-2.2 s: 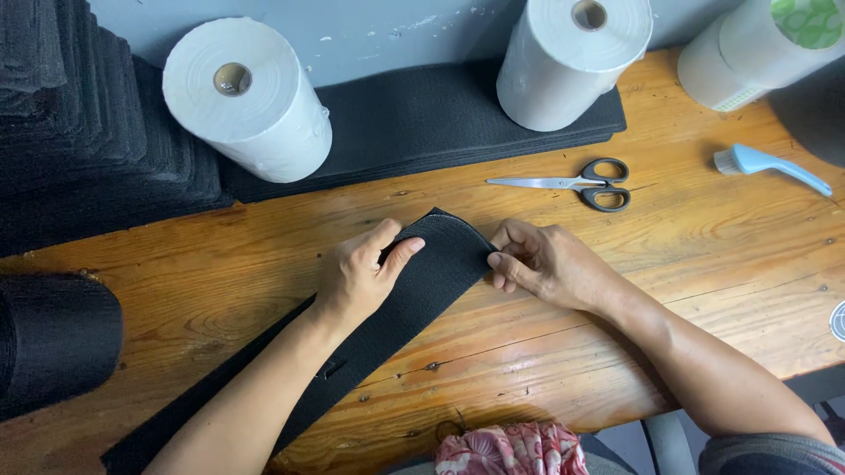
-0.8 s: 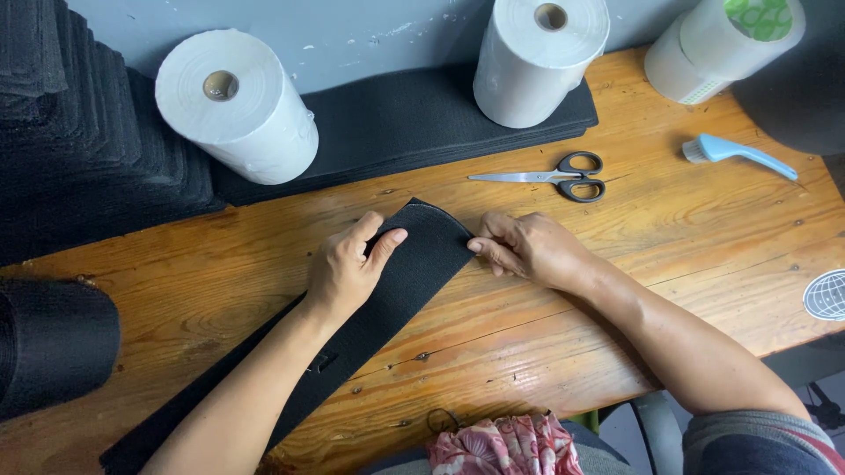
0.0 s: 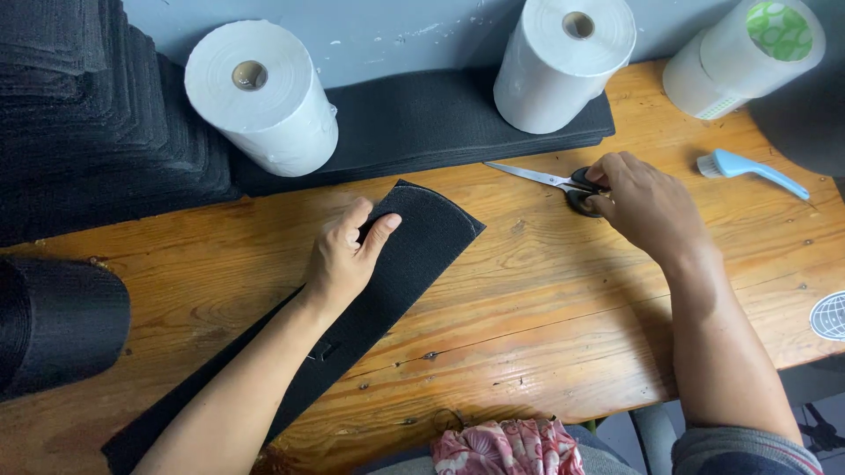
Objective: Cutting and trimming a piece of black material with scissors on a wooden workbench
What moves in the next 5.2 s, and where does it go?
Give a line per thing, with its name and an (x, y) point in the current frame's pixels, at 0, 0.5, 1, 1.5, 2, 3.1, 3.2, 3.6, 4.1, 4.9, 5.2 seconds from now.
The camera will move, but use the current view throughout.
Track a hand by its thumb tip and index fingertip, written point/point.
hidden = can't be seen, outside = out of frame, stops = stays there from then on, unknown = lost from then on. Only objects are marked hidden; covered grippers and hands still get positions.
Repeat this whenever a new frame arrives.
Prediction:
black-handled scissors: (557, 182) (546, 195) (533, 202) (510, 209) stops
left hand: (392, 218)/(364, 236) (388, 218)/(361, 238) (390, 219)/(369, 239) (406, 222)/(385, 237) (414, 235)/(391, 241) (410, 237)/(390, 244) (413, 236)/(394, 245) (408, 224)/(404, 227) (406, 228)/(408, 216) (410, 229)/(419, 217) (407, 229)/(411, 225)
right hand: (596, 202)/(599, 180) (578, 213)/(587, 195) (564, 218)/(570, 199) (533, 213)/(531, 202) (471, 246)/(477, 271) (469, 250)/(475, 272) (470, 246)/(476, 271) (473, 241)/(480, 265) (474, 244)/(482, 267) (440, 221)/(449, 204) (428, 210)/(432, 202)

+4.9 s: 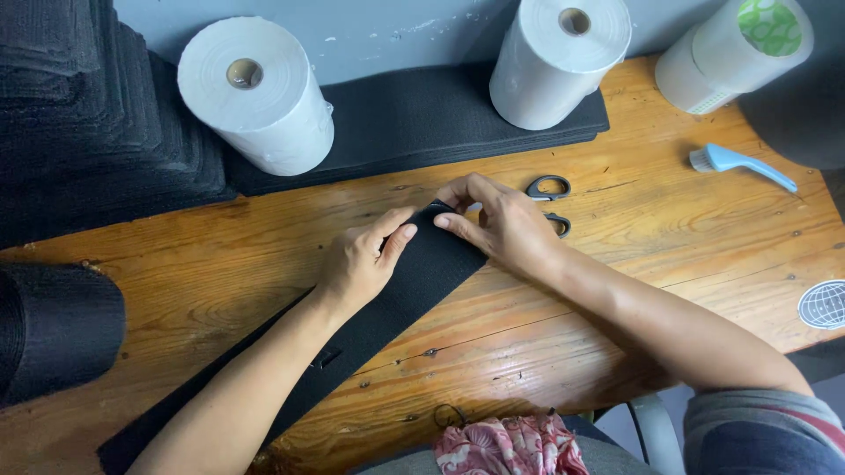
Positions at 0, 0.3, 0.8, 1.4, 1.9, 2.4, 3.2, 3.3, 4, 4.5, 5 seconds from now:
black-handled scissors: (531, 202) (531, 202) (531, 202) (531, 202) (531, 202) (531, 202) (531, 202) (531, 202) (531, 202) (511, 200) (531, 223)
left hand: (409, 225)/(418, 213) (407, 226)/(410, 221) (418, 229)/(405, 222) (412, 228)/(400, 236) (409, 227)/(397, 238) (408, 229)/(396, 240) (390, 220)/(384, 223) (390, 220)/(384, 223) (390, 218)/(386, 223) (387, 216)/(376, 225) (384, 213)/(366, 233)
right hand: (440, 217)/(448, 199) (428, 206)/(431, 198) (430, 209)/(432, 197) (433, 205)/(433, 195) (469, 248)/(484, 265) (470, 243)/(482, 263) (475, 240)/(483, 252) (477, 238)/(482, 250) (512, 205)/(517, 200) (541, 220)/(550, 187) (566, 219)/(555, 197)

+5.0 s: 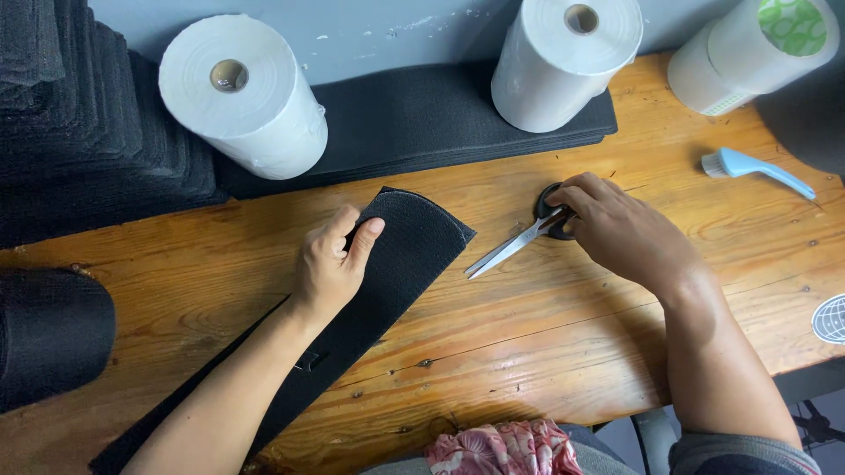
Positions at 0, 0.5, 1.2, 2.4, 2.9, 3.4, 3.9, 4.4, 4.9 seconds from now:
black-handled scissors: (531, 234) (515, 216) (500, 218) (502, 215) (508, 211) (483, 227) (471, 244) (472, 243) (483, 248)
left hand: (377, 221)/(358, 241) (376, 221)/(357, 241) (384, 221)/(366, 242) (365, 215)/(359, 224) (362, 212)/(351, 230) (360, 205)/(350, 227) (359, 209)/(360, 219) (363, 210)/(363, 218) (360, 216)/(357, 225)
right hand: (569, 227)/(557, 203) (559, 235)/(562, 211) (461, 258)/(464, 269) (542, 240)/(544, 203) (547, 237)/(552, 216) (487, 268)/(485, 255) (477, 285)/(480, 278) (483, 282)/(489, 277) (489, 285)/(505, 270)

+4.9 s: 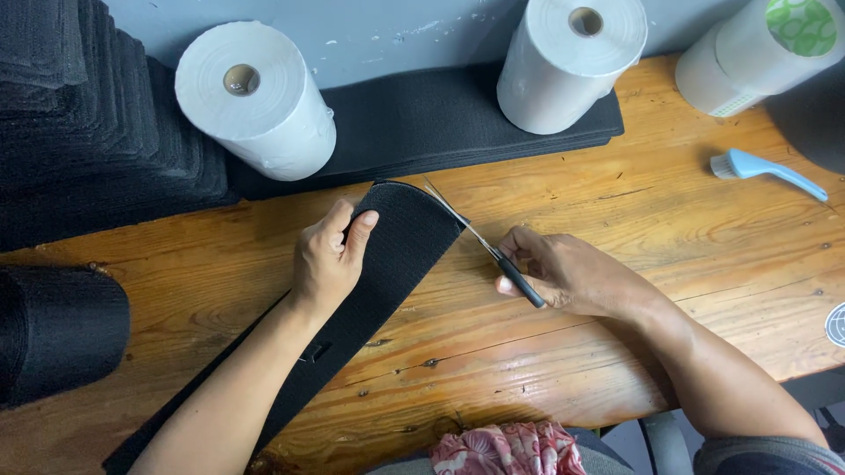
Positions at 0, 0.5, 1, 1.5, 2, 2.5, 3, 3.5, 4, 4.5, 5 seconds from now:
right hand: (493, 283)/(509, 269) (494, 290)/(513, 266) (495, 287)/(514, 261) (497, 283)/(516, 254) (494, 284)/(512, 249) (493, 283)/(513, 250) (492, 288)/(512, 249) (491, 289)/(510, 249) (489, 286)/(509, 252) (494, 291)/(512, 252) (498, 297)/(519, 254)

